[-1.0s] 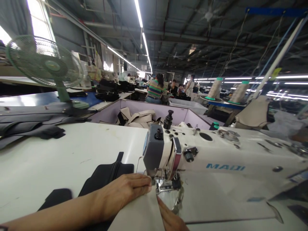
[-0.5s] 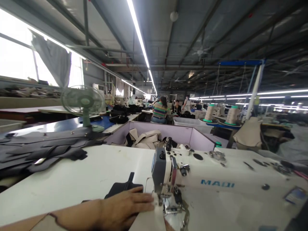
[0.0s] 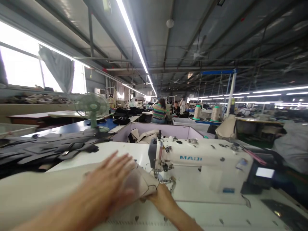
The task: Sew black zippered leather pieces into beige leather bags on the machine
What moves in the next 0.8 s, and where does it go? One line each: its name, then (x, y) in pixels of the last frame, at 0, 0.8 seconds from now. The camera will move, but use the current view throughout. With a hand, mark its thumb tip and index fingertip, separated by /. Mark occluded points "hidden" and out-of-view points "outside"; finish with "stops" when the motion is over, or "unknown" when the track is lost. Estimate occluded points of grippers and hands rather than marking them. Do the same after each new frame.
beige leather bag piece: (82, 186) (91, 194)
right hand: (146, 198)/(144, 187) (155, 199)/(156, 202)

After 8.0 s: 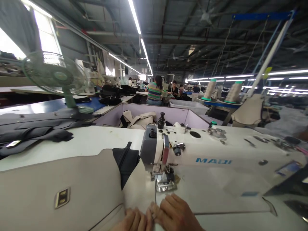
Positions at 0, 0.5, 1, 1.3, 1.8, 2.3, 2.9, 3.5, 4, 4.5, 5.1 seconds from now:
beige leather bag piece: (77, 196) (84, 186) (89, 175) (89, 175) (82, 182) (86, 178) (92, 177) (91, 184) (93, 184) (76, 194) (61, 182)
right hand: (156, 214)/(154, 208) (154, 205)/(153, 198) (161, 194)/(157, 195) (162, 196)/(156, 191) (154, 197)/(152, 200) (154, 199)/(151, 198) (155, 198)/(151, 189) (156, 192)/(151, 187) (157, 193)/(152, 190) (156, 193)/(151, 189) (155, 196)/(152, 188)

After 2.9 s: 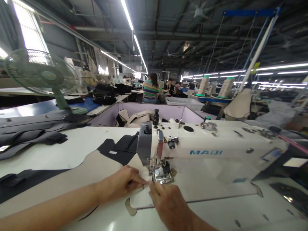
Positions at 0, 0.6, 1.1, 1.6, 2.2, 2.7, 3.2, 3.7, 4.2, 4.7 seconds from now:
beige leather bag piece: (89, 176) (89, 183) (90, 183) (73, 193) (57, 183) (70, 194) (59, 191) (61, 187) (58, 187) (50, 187)
left hand: (143, 183)/(150, 187) (143, 183)/(149, 182) (144, 179)/(149, 180) outside/(137, 204) (107, 188)/(131, 178) (122, 194)/(148, 181) (125, 191)/(145, 178) (127, 191)/(145, 178) (127, 187)/(145, 176) (128, 187)/(145, 175)
right hand: (153, 192)/(148, 184) (153, 186)/(149, 181) (154, 186)/(149, 185) (154, 187)/(149, 183) (153, 190)/(149, 183) (155, 189)/(149, 183) (155, 187)/(149, 184) (155, 184)/(151, 186) stops

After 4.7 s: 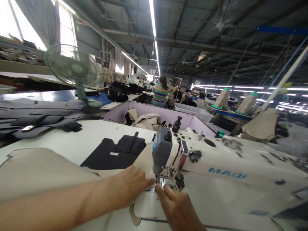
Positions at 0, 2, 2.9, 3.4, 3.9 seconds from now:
beige leather bag piece: (65, 175) (35, 181) (42, 193) (80, 194) (97, 195)
black zippered leather piece: (116, 153) (116, 153) (143, 191) (148, 191) (146, 190)
right hand: (161, 195)/(157, 190) (109, 203)/(102, 170) unknown

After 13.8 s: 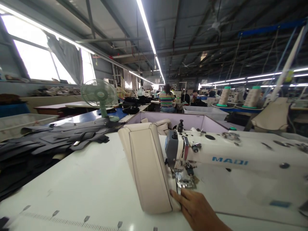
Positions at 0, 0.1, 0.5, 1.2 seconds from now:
beige leather bag piece: (147, 166) (143, 157) (141, 156) (139, 158)
right hand: (184, 203)/(170, 192) (182, 204)/(170, 193) (177, 221)/(172, 198) (179, 207)/(174, 203)

